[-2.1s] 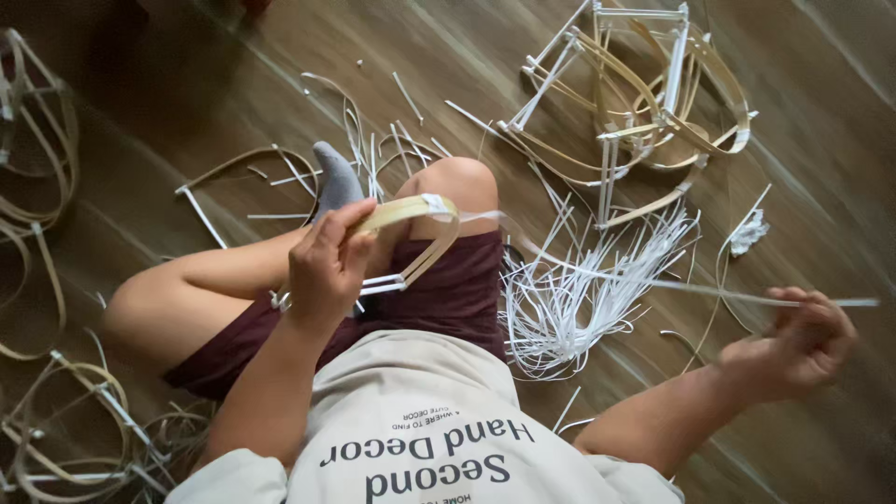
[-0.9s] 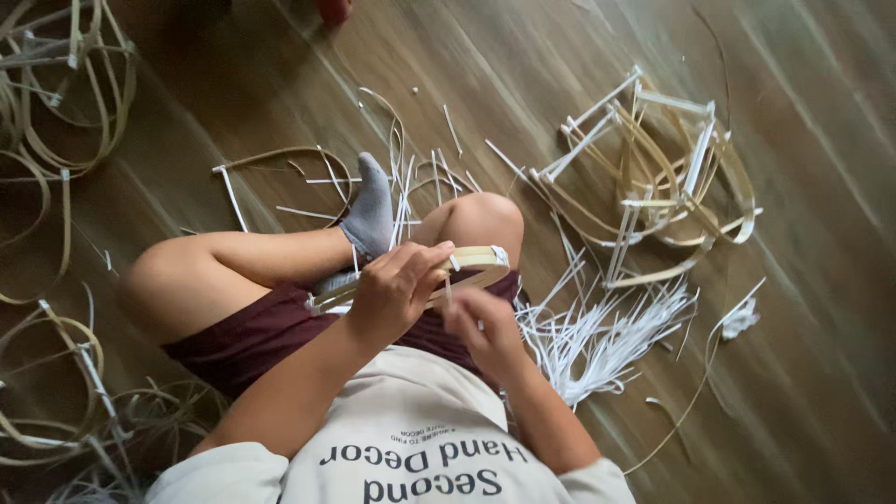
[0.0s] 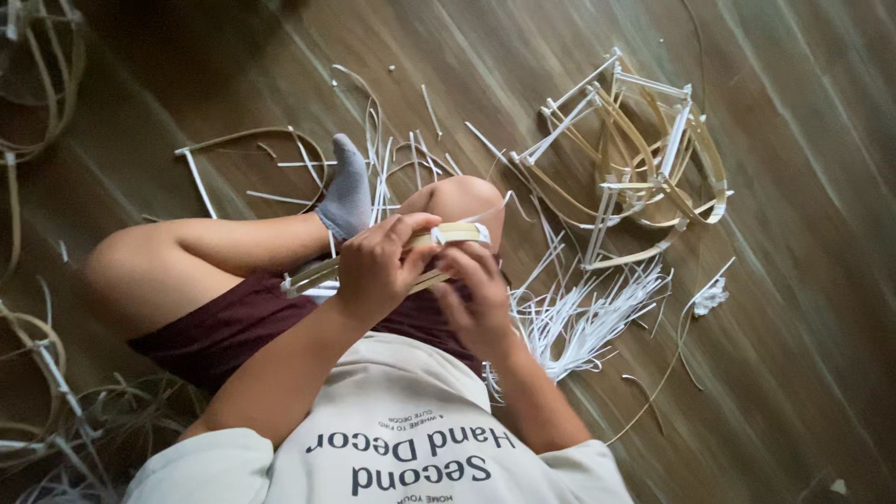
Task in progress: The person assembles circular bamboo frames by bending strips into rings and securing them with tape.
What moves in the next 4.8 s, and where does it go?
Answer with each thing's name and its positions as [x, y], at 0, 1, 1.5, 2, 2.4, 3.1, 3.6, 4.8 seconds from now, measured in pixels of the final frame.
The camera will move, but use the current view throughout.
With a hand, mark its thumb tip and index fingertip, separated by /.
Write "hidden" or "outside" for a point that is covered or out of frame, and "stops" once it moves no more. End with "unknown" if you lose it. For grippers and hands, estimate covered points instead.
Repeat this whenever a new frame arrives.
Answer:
D-shaped bamboo frame: [413, 252] [412, 278] [416, 264] [421, 275] [419, 276] [420, 274] [410, 258] [378, 259]
white binding strip: [490, 210] [475, 267] [511, 216] [508, 247] [495, 278] [511, 203] [503, 220] [460, 251]
left hand: [437, 247]/[434, 222] [472, 295]/[462, 263] [438, 264]/[441, 240] [421, 256]/[424, 229] [455, 280]/[465, 255] [440, 273]/[441, 254] [426, 252]/[423, 225] [343, 206]/[339, 191]
right hand: [434, 289]/[437, 266] [477, 209]/[466, 216] [514, 220]/[479, 209] [436, 270]/[425, 262] [484, 311]/[468, 293] [499, 216]/[479, 200] [421, 277]/[417, 263] [486, 268]/[490, 270]

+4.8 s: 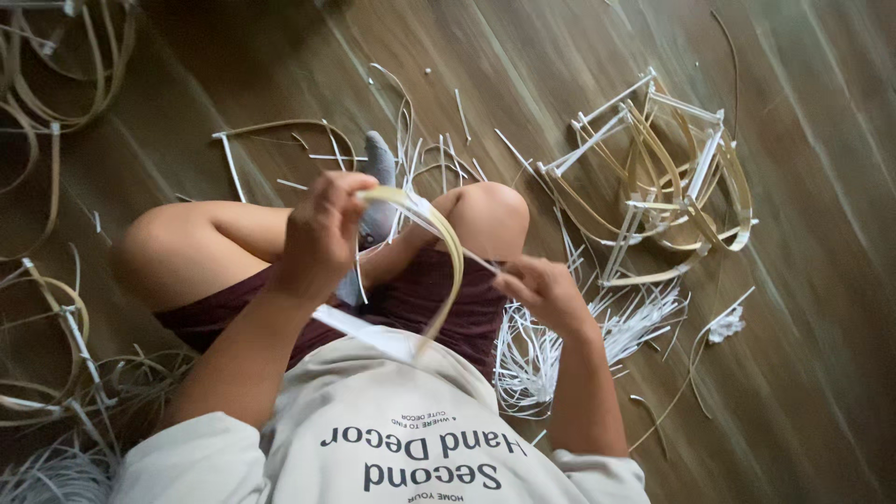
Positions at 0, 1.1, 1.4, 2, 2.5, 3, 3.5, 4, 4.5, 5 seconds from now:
D-shaped bamboo frame: [399, 259] [465, 332] [465, 334] [467, 334] [477, 315] [476, 314] [475, 341] [473, 339] [471, 318] [479, 335]
white binding strip: [476, 259] [477, 304] [496, 313] [480, 318] [467, 333] [496, 319] [478, 302] [427, 250] [441, 265] [434, 284]
left hand: [370, 203]/[368, 188] [402, 212]/[429, 227] [403, 214]/[429, 229] [408, 221]/[428, 231] [431, 216]/[449, 224] [431, 220]/[448, 237] [423, 226]/[441, 231] [402, 221]/[427, 225] [399, 223]/[440, 224] [411, 249]/[441, 231]
right hand: [501, 277]/[504, 281] [448, 252]/[449, 238] [466, 240]/[466, 226] [443, 238]/[453, 233] [422, 248]/[428, 245] [437, 249]/[441, 238] [442, 251]/[461, 236] [381, 301]/[383, 270] [448, 325]/[446, 322] [423, 304]/[412, 300]

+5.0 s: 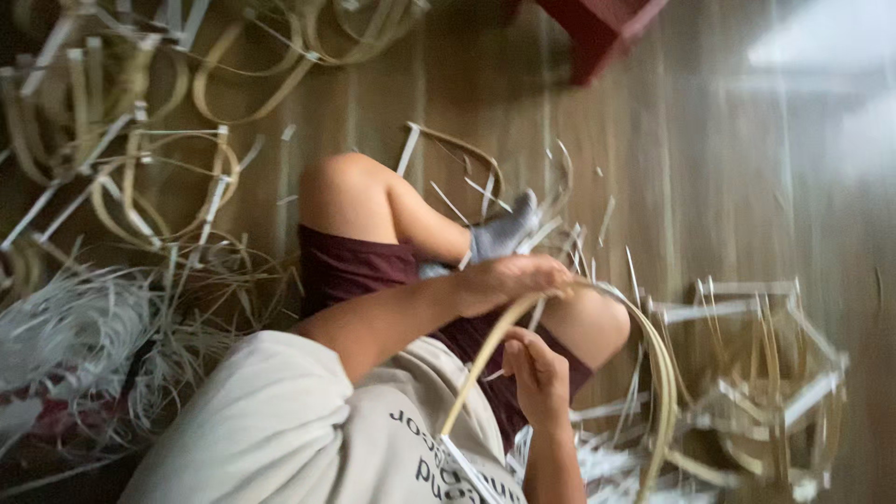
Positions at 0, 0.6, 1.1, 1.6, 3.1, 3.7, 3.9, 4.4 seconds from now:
D-shaped bamboo frame: [567, 392] [564, 403] [448, 265] [437, 264] [468, 282] [445, 276] [461, 288] [470, 318]
white binding strip: [529, 329] [560, 311] [558, 286] [584, 268] [585, 256] [560, 252] [586, 278] [598, 254]
black scissors: hidden hidden [632, 370] [581, 373] [625, 330] [621, 383] [697, 393] [697, 393]
left hand: [551, 288]/[572, 288] [562, 283]/[571, 303] [518, 217]/[519, 228] [521, 204]/[531, 200] [565, 248]/[588, 246] [544, 233]/[561, 227] [578, 271]/[594, 268] [589, 325]/[600, 318]
right hand: [512, 340]/[502, 332] [541, 346]/[537, 349] [584, 335]/[571, 338] [558, 376]/[574, 376] [546, 337]/[529, 326] [590, 387]/[604, 386] [602, 355]/[644, 339] [646, 311]/[629, 299]

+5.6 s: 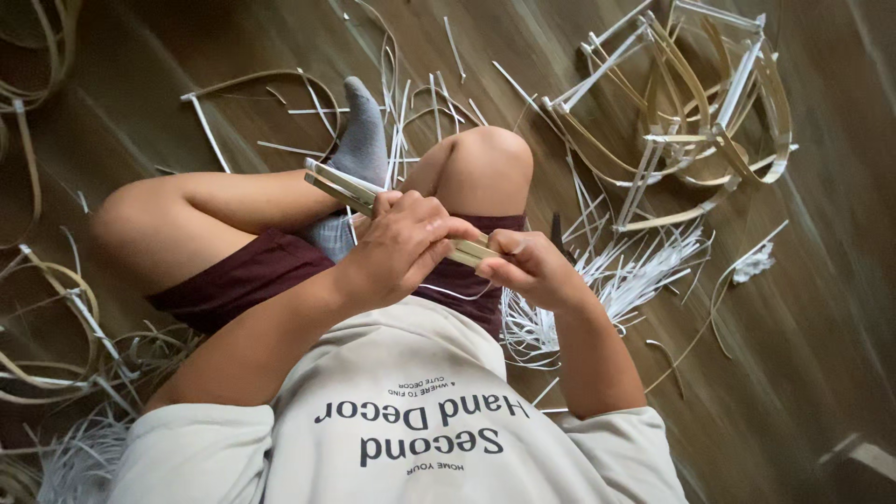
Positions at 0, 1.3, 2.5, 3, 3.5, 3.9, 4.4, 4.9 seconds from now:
D-shaped bamboo frame: [420, 231] [426, 212] [412, 226] [420, 214] [412, 207] [402, 219] [414, 221] [416, 219]
white binding strip: [455, 293] [468, 289] [486, 204] [541, 213] [509, 203] [497, 209] [518, 172] [466, 208]
left hand: [451, 244]/[470, 238] [466, 212]/[460, 190] [473, 227]/[475, 211] [476, 215]/[480, 188] [470, 218]/[473, 187] [472, 225]/[469, 198] [471, 226]/[476, 204] [467, 220]/[468, 190]
right hand: [482, 265]/[501, 274] [460, 257]/[444, 261] [495, 184]/[488, 184] [606, 242]/[554, 258] [467, 215]/[459, 217] [494, 217]/[488, 209] [527, 183]/[501, 169] [461, 225]/[453, 203]

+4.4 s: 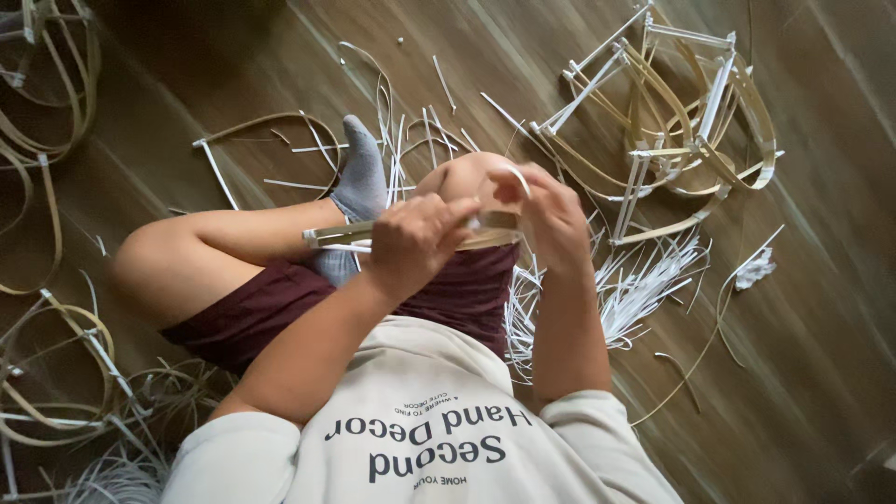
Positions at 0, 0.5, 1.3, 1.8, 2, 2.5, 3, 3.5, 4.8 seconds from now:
D-shaped bamboo frame: [420, 231] [421, 229] [412, 223] [419, 238] [415, 234] [408, 225] [404, 228] [408, 225] [444, 205]
white binding strip: [515, 179] [470, 218] [471, 260] [508, 208] [486, 229] [461, 225] [473, 233] [480, 231] hidden
left hand: [474, 234]/[478, 212] [470, 228]/[469, 199] [463, 224]/[465, 194] [477, 247]/[481, 223] [484, 255]/[478, 225] [463, 222]/[462, 193] [461, 228]/[474, 198] [482, 237]/[475, 223] [426, 174]/[432, 184]
right hand: [524, 190]/[499, 177] [465, 234]/[457, 213] [466, 312]/[492, 319] [526, 187]/[505, 197] [504, 173]/[490, 194] [460, 282]/[450, 260] [474, 249]/[471, 245] [500, 199]/[509, 198] [440, 199]/[441, 181]

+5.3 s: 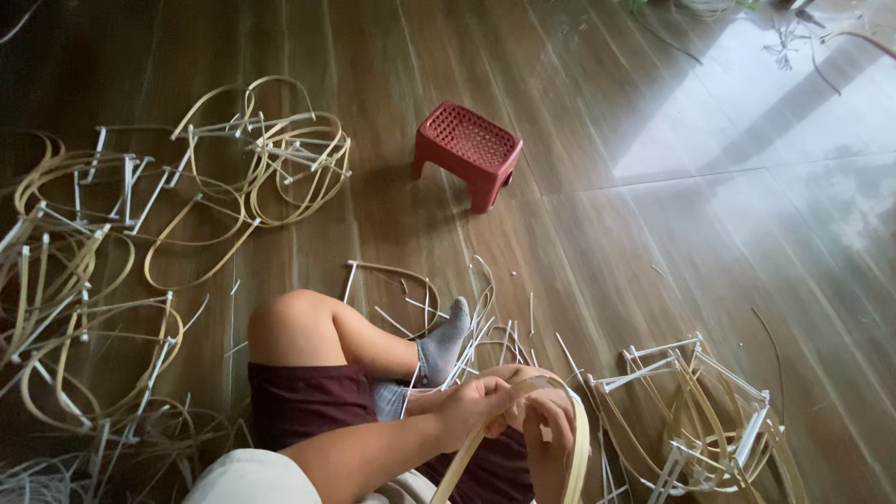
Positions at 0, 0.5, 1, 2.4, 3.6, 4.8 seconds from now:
D-shaped bamboo frame: [525, 434] [530, 440] [531, 446] [536, 455] [534, 456] [522, 452]
left hand: [511, 388]/[511, 404] [510, 384]/[513, 403] [514, 386]/[516, 421] [518, 393]/[522, 419] [521, 394]/[523, 421] [504, 380]/[520, 403]
right hand: [532, 408]/[537, 399] [529, 409]/[535, 402] [526, 410]/[534, 403] [536, 418]/[552, 413] [528, 427]/[537, 418] [521, 418]/[536, 411]

